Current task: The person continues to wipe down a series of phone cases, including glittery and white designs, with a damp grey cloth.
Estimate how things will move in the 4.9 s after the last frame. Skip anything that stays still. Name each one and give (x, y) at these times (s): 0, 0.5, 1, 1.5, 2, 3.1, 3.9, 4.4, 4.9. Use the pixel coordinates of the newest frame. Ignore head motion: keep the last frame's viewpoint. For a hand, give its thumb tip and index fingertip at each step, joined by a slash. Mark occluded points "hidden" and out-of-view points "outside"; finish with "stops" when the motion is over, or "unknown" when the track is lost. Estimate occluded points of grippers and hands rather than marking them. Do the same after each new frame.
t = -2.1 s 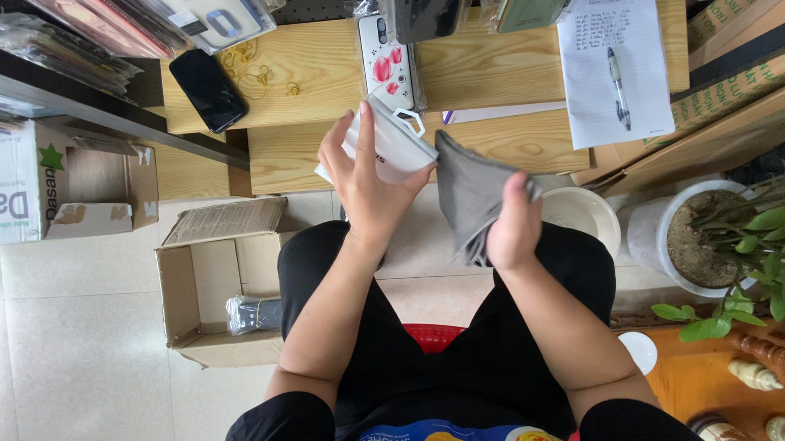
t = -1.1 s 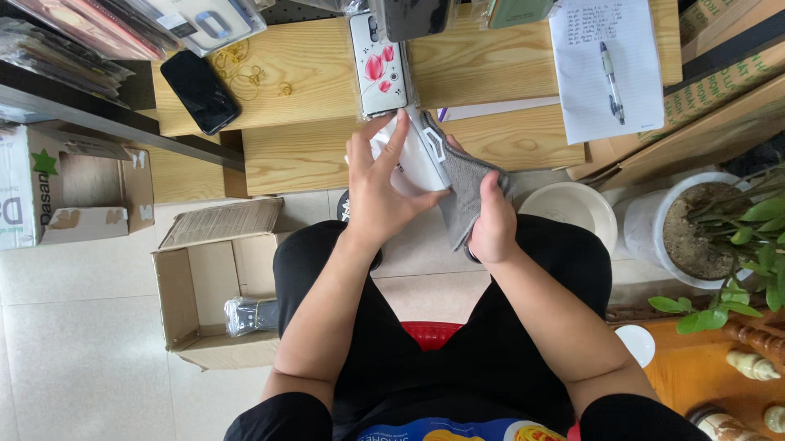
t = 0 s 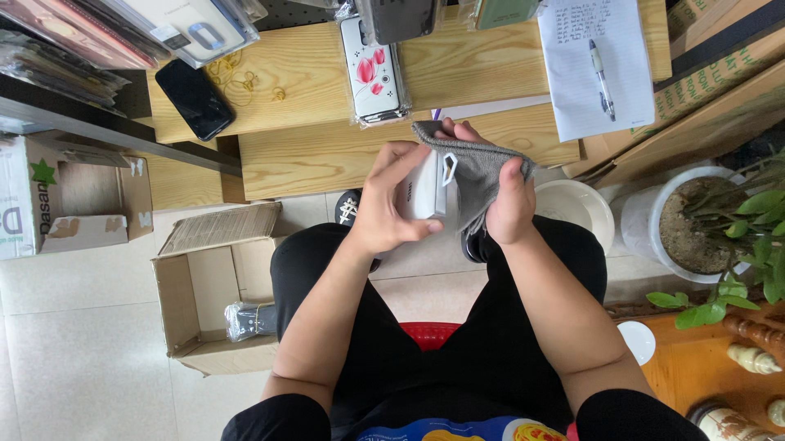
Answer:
glittery phone case in clear IRIS box: (429, 186) (420, 174) (367, 146) (391, 147) (443, 175) (427, 178) (402, 160) (420, 175) (374, 147)
grey cloth: (478, 174) (472, 172) (445, 196) (445, 195) (480, 162) (478, 165) (462, 185) (470, 172) (450, 190)
left hand: (445, 237)/(430, 152) (458, 214)/(417, 132) (405, 166)/(345, 107) (434, 172)/(360, 117) (466, 245)/(436, 135) (454, 219)/(428, 139) (434, 193)/(388, 119) (444, 212)/(418, 133) (408, 177)/(349, 108)
right hand: (521, 168)/(452, 134) (494, 164)/(446, 125) (472, 188)/(421, 162) (471, 167)/(467, 144) (519, 156)/(469, 122) (506, 163)/(458, 121) (502, 167)/(445, 131) (492, 167)/(444, 126) (471, 182)/(428, 155)

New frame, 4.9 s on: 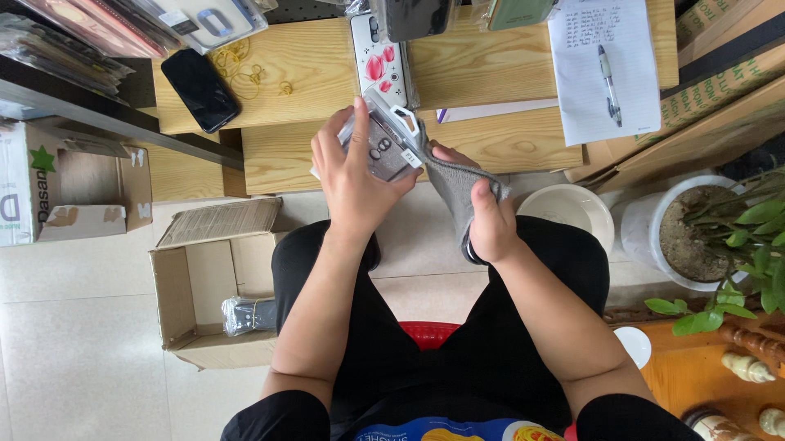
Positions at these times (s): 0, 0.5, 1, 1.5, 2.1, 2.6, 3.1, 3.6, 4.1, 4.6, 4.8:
glittery phone case in clear IRIS box: (383, 145) (431, 171) (424, 166) (419, 164) (384, 148) (430, 222) (394, 172) (343, 154) (424, 210) (357, 157) (334, 148)
grey cloth: (459, 190) (483, 172) (475, 185) (475, 176) (463, 193) (441, 151) (397, 197) (402, 222) (437, 139) (382, 194) (383, 212)
left hand: (415, 175)/(360, 104) (459, 212)/(427, 129) (451, 207)/(418, 122) (445, 200)/(417, 121) (420, 172)/(353, 102) (430, 187)/(443, 147) (340, 135)/(417, 134) (285, 123)/(340, 99) (408, 158)/(450, 153) (295, 129)/(368, 104) (269, 126)/(336, 97)
right hand: (481, 182)/(437, 154) (511, 161)/(452, 120) (498, 172)/(450, 130) (508, 168)/(454, 122) (510, 176)/(442, 153) (448, 215)/(435, 143) (387, 265)/(357, 218) (432, 237)/(376, 218) (430, 190)/(419, 131) (377, 247)/(356, 208) (390, 259)/(360, 227)

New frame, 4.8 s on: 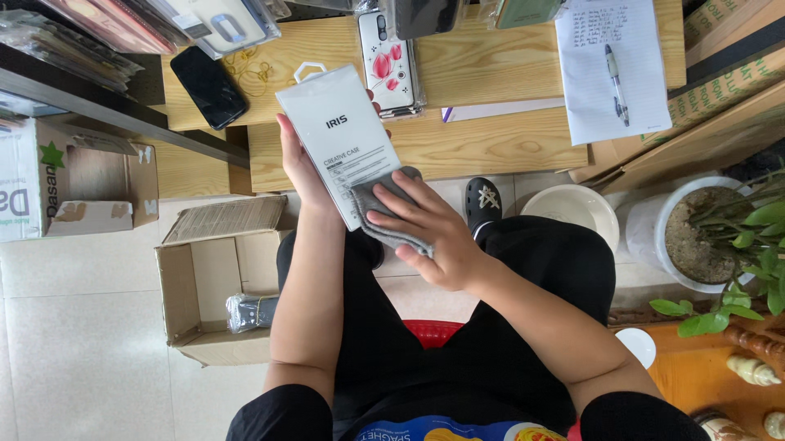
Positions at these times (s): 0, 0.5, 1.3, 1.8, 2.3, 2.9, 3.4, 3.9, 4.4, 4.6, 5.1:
glittery phone case in clear IRIS box: (342, 145) (427, 190) (373, 154) (351, 154) (360, 151) (348, 151) (365, 160) (418, 189) (422, 186) (428, 217) (385, 148)
grey cloth: (390, 208) (460, 127) (383, 226) (421, 200) (406, 208) (439, 190) (415, 201) (460, 150) (472, 149) (433, 153) (387, 199)
left hand: (278, 121)/(345, 93) (396, 133)/(447, 137) (318, 120)/(387, 107) (297, 122)/(366, 106) (300, 126)/(340, 114) (273, 131)/(319, 118) (290, 117)/(381, 98) (363, 135)/(423, 135) (396, 131)/(445, 139) (391, 129)/(445, 137) (331, 128)/(398, 114)
right hand: (396, 255)/(367, 223) (477, 185)/(448, 117) (408, 289)/(361, 257) (444, 227)/(409, 218) (403, 283)/(376, 223) (469, 174)/(440, 146) (436, 235)/(402, 198) (471, 193)/(447, 144) (483, 222)/(450, 151) (425, 207)/(420, 136) (381, 260)/(361, 205)

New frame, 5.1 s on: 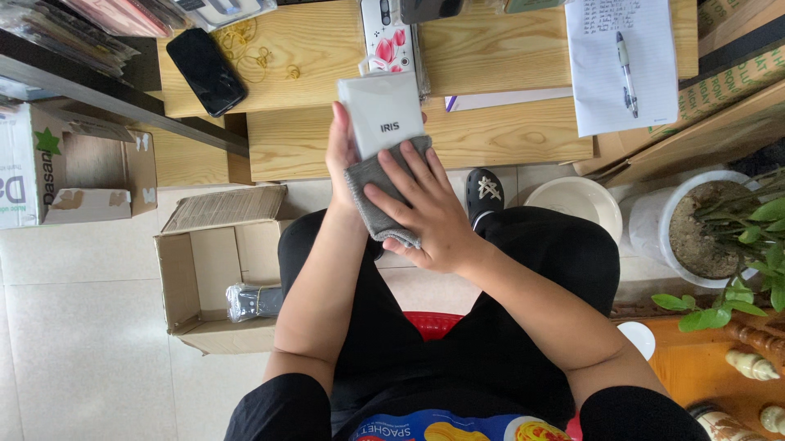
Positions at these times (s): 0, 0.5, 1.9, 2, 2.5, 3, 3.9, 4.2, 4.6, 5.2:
glittery phone case in clear IRIS box: (386, 137) (326, 132) (318, 135) (305, 131) (357, 155) (384, 152) (451, 161) (425, 141) (463, 183) (408, 157)
grey cloth: (389, 190) (437, 191) (441, 171) (431, 196) (452, 189) (442, 171) (485, 141) (471, 197) (493, 150) (441, 160)
left hand: (331, 116)/(401, 102) (259, 108)/(293, 97) (235, 149)/(261, 120) (232, 159)/(247, 115) (290, 201)/(281, 130) (355, 175)/(335, 98) (471, 228)/(430, 121) (462, 194)/(401, 96) (481, 235)/(462, 138) (403, 206)/(371, 96)
right hand: (381, 252)/(362, 196) (463, 188)/(417, 159) (468, 166)/(465, 154) (457, 198)/(444, 173) (476, 172)/(432, 147) (455, 242)/(421, 173) (519, 146)/(476, 97) (499, 195)/(457, 142) (522, 159)/(470, 112) (439, 158)/(428, 126)

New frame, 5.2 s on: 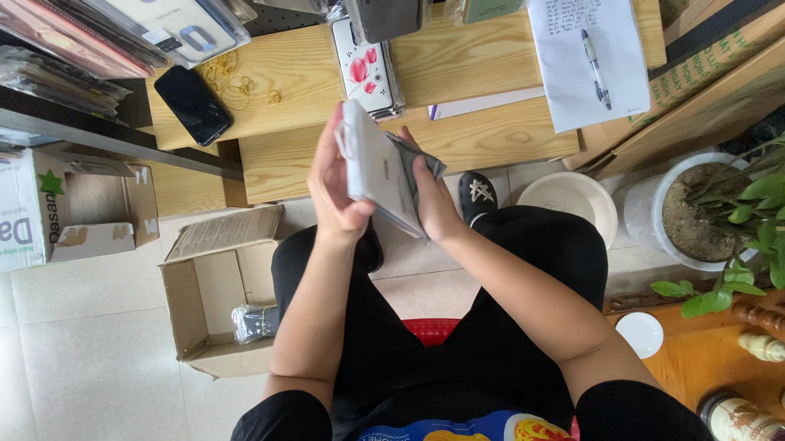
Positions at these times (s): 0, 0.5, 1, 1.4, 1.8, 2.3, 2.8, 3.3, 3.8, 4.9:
glittery phone case in clear IRIS box: (380, 169) (363, 136) (368, 153) (430, 218) (408, 185) (319, 138) (343, 118) (355, 82) (350, 69) (376, 90)
grey cloth: (417, 169) (404, 195) (459, 140) (416, 143) (403, 154) (353, 225) (472, 85) (464, 67) stops
stack of bagged floral phone cases: (368, 66) (368, 66) (368, 66) (368, 66) (368, 66) (368, 66) (368, 66) hidden hidden (371, 94)
left hand: (376, 216)/(339, 115) (338, 136)/(312, 113) (317, 131)/(369, 120) (417, 165)/(460, 167) (373, 136)/(425, 136) (261, 134)/(319, 99) (318, 111)/(334, 100) (329, 74)/(337, 68) (317, 61)/(304, 56) (377, 81)/(354, 78)
right hand: (415, 167)/(402, 138) (420, 152)/(407, 150) (494, 139)/(473, 107) (416, 208)/(395, 142) (390, 222)/(372, 167) (378, 286)/(344, 253) (524, 53)/(493, 59) (500, 73)/(496, 73) (459, 87)/(467, 60) (392, 97)/(402, 99)

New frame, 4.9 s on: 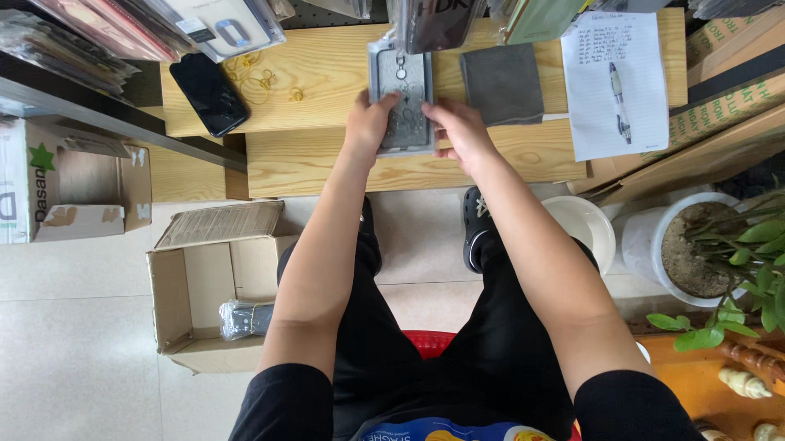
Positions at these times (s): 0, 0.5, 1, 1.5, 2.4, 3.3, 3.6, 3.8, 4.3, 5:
glittery phone case in clear IRIS box: (402, 98) (379, 148) (413, 91) (370, 124) (393, 197) (396, 200) (397, 198) (399, 196) (408, 187) (410, 187)
stack of bagged floral phone cases: (402, 104) (395, 105) (431, 67) (402, 139) (438, 201) (434, 213) (432, 212) (429, 197) (435, 181) (456, 183)
left hand: (406, 90)/(379, 83) (396, 145)/(370, 116) (426, 106)/(406, 71) (361, 116)/(397, 106) (389, 178)/(414, 174) (382, 175)/(410, 177) (384, 175)/(412, 175) (387, 183)/(408, 180) (396, 177)/(405, 167) (405, 175)/(406, 148)
right hand: (420, 109)/(427, 110) (408, 175)/(419, 126) (414, 106)/(442, 69) (420, 156)/(425, 113) (463, 213)/(467, 184) (431, 228)/(456, 188) (430, 239)/(453, 190) (437, 227)/(452, 192) (456, 213)/(421, 203) (446, 221)/(471, 164)

